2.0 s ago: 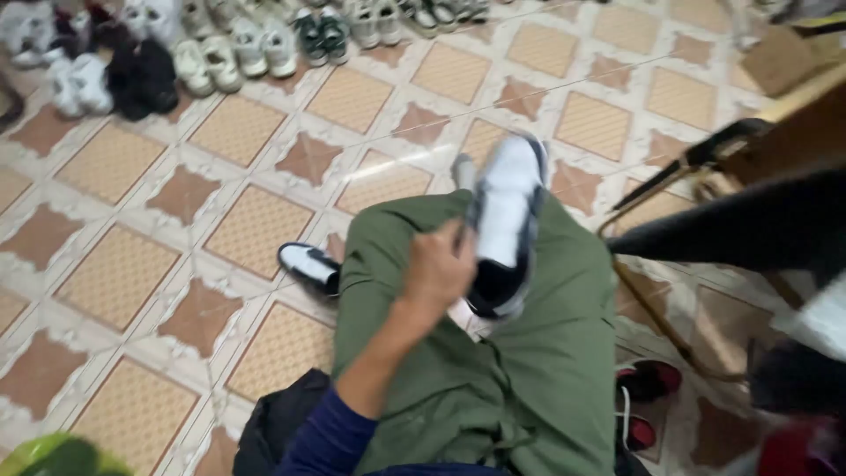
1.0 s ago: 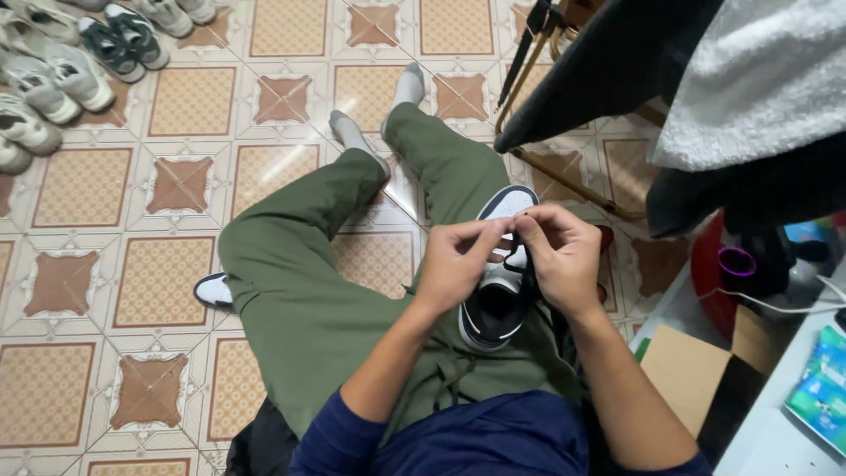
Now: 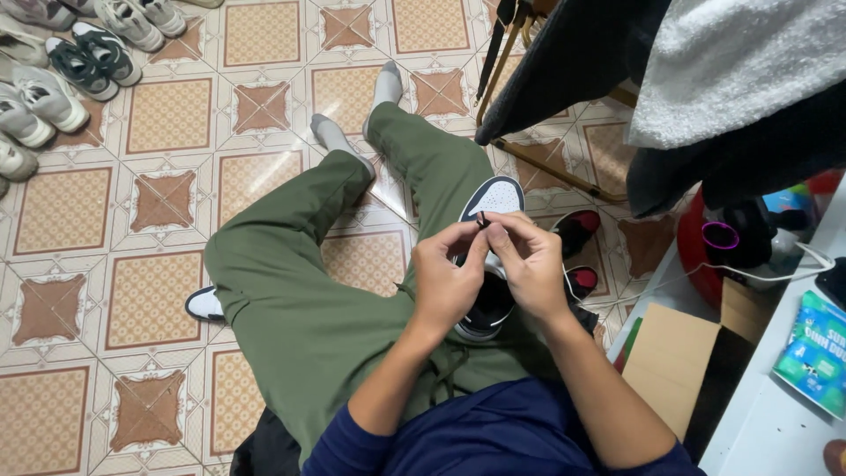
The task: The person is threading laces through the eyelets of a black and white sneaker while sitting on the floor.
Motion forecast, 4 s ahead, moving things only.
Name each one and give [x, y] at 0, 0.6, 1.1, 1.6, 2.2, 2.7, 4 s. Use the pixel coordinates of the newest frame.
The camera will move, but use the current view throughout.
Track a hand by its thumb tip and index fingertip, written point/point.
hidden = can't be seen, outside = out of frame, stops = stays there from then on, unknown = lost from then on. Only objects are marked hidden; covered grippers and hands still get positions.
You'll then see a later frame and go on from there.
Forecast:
black shoelace: [481, 221] [483, 222] [485, 229] [482, 230] [476, 221] [488, 216] [462, 226]
left hand: [485, 231]/[492, 229] [482, 232]/[483, 227] [482, 226]/[483, 222] [488, 221]/[486, 213] [481, 232]/[472, 218] [472, 221]/[472, 216] [449, 225]/[453, 227]
right hand: [486, 227]/[477, 218] [490, 228]/[476, 235] [502, 239]/[491, 229] [492, 220]/[481, 230] [513, 212]/[508, 211] [505, 219]/[505, 221] [477, 227]/[477, 233]

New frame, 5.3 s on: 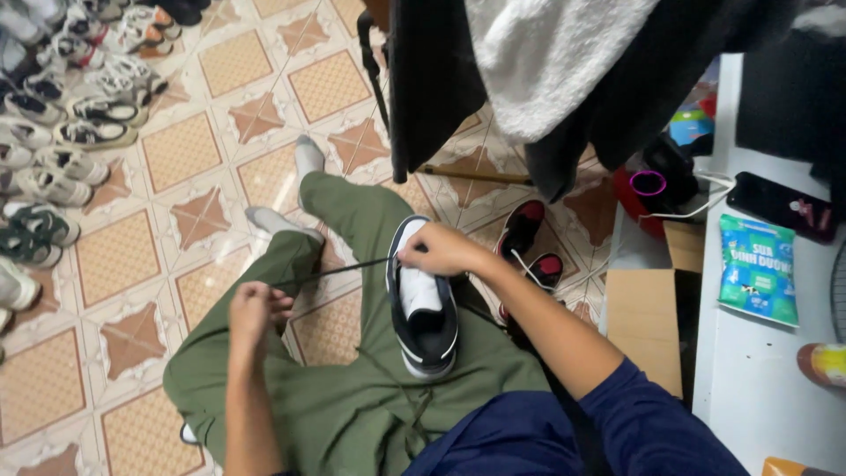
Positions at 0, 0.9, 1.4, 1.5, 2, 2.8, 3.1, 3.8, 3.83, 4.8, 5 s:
black and white sneaker: [422, 296] [411, 285] [402, 285] [402, 284] [407, 282] [388, 280] [343, 287] [343, 287] [343, 287] [414, 283] [416, 282]
black shoelace: [346, 268] [335, 283] [393, 247] [393, 247] [391, 248] [394, 253] [339, 260] [324, 286] [327, 286] [427, 242] [427, 241]
left hand: [262, 289]/[268, 288] [194, 324]/[187, 326] [387, 248]/[387, 246] [387, 249]/[385, 247] [381, 246]/[380, 255] [373, 253]/[370, 240] [410, 326]/[410, 304] [353, 404]/[353, 353] [357, 389]/[358, 346] [413, 237]/[410, 236] [408, 245]/[409, 246]
right hand: [405, 259]/[407, 266] [406, 248]/[405, 256] [403, 249]/[407, 260] [404, 249]/[408, 261] [402, 246]/[404, 254] [427, 257]/[432, 268] [449, 347]/[450, 350] [379, 361]/[342, 351] [378, 355]/[338, 344] [417, 262]/[432, 242] [427, 256]/[436, 241]

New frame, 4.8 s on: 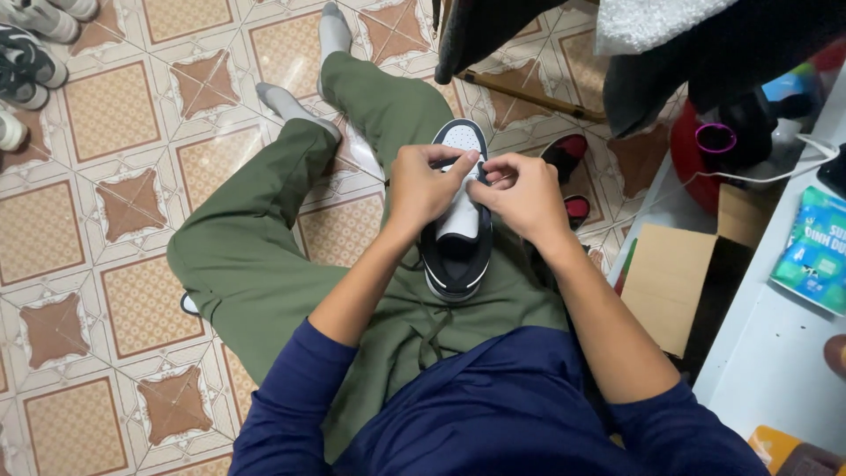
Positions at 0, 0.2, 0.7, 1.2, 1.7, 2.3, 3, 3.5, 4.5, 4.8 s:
black and white sneaker: [459, 212] [460, 211] [463, 210] [463, 212] [455, 215] [453, 233] [452, 239] [452, 240] [449, 213] [452, 211]
black shoelace: [481, 167] [480, 165] [392, 211] [392, 214] [378, 210] [478, 181] [487, 183] [497, 187] [489, 177] [491, 177]
left hand: [469, 159]/[463, 156] [460, 166]/[459, 168] [473, 166]/[468, 168] [473, 169]/[470, 171] [475, 168]/[464, 171] [469, 179]/[465, 189] [474, 177]/[461, 187] [468, 179]/[460, 178] [454, 147]/[443, 164] [452, 143]/[443, 161]
right hand: [465, 188]/[484, 168] [477, 183]/[488, 167] [496, 173]/[493, 158] [493, 174]/[494, 162] [490, 170]/[488, 165] [480, 185]/[480, 177] [511, 191]/[505, 190] [572, 216]/[566, 215] [609, 237]/[608, 237] [615, 235]/[619, 237]

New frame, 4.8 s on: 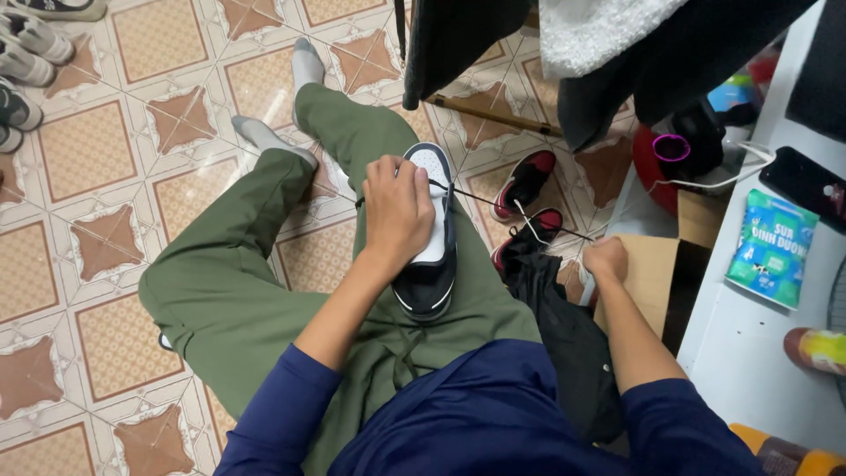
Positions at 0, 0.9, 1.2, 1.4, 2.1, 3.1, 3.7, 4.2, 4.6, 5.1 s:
black and white sneaker: [428, 234] [428, 223] [428, 222] [427, 221] [428, 223] [430, 221] stops
black shoelace: [473, 197] [448, 183] [455, 181] [460, 181] [466, 187] [455, 184] [459, 184] [460, 186] [451, 183] [451, 178]
left hand: [424, 171]/[418, 187] [424, 167]/[418, 185] [423, 165]/[418, 183] [425, 166]/[419, 184] [425, 167]/[420, 183] [403, 188]/[409, 179] [426, 147]/[415, 158] [429, 159]/[419, 141] [417, 185]/[419, 171] [446, 170]/[437, 179]
right hand: [595, 247]/[600, 248] [461, 189]/[464, 186] [482, 179]/[482, 183] [501, 176]/[500, 183] [547, 194]/[550, 195] [580, 190]/[583, 187] [568, 202]/[573, 198] [566, 206]/[571, 204] [502, 219]/[510, 192] [465, 177]/[466, 199]

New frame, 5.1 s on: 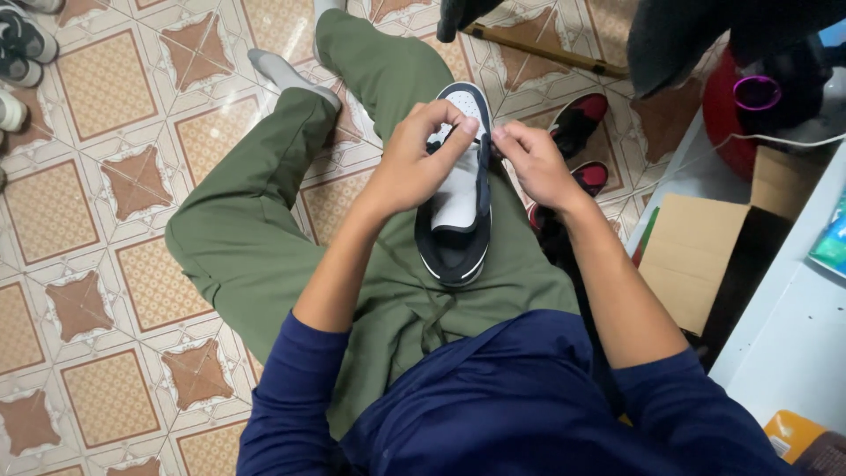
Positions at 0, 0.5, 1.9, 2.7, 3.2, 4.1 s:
black shoelace: [478, 136] [474, 145] [459, 146] [456, 139] [457, 139] [441, 149]
left hand: [472, 128]/[461, 139] [445, 123]/[443, 141] [381, 160]/[377, 165] [378, 146]/[381, 139] [456, 163]/[449, 147] [443, 172]/[444, 129]
right hand: [496, 131]/[496, 157] [528, 139]/[526, 165] [571, 136]/[563, 155] [569, 135]/[561, 135] [469, 173]/[478, 126] [475, 174]/[480, 143]

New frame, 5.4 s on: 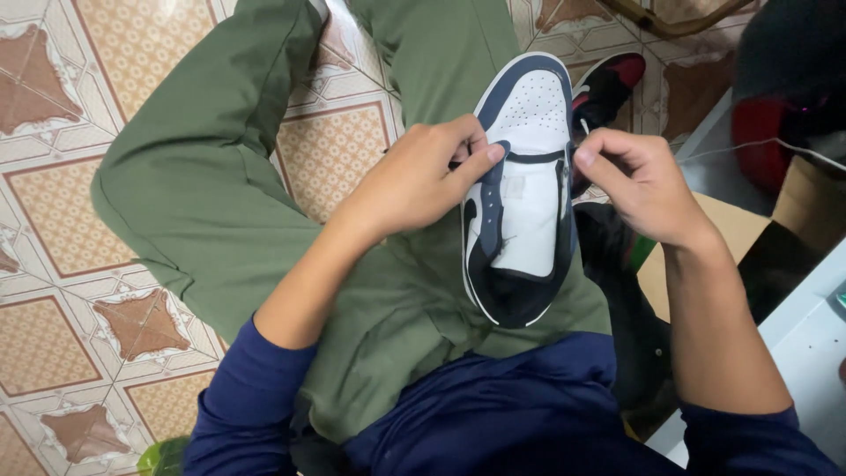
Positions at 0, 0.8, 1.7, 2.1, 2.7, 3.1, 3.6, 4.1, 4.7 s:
black and white sneaker: [521, 193] [515, 194] [510, 190] [510, 193] [521, 192] [517, 184] [516, 189] [504, 211] [473, 226]
black shoelace: [533, 157] [527, 155] [520, 151] [516, 152] [534, 146] [530, 140] [513, 176] stops
left hand: [493, 155]/[476, 169] [484, 153]/[475, 166] [466, 148]/[465, 161] [456, 143]/[461, 161] [460, 153]/[457, 165] [454, 144]/[452, 163] [466, 212]/[467, 195] [460, 208]/[465, 166] [432, 185]/[438, 157]
right hand: [580, 159]/[574, 173] [579, 152]/[578, 175] [593, 132]/[583, 146] [587, 126]/[584, 141] [615, 141]/[620, 145] [603, 133]/[611, 156] [562, 175]/[567, 172] [566, 203]/[563, 158] [530, 183]/[529, 144]

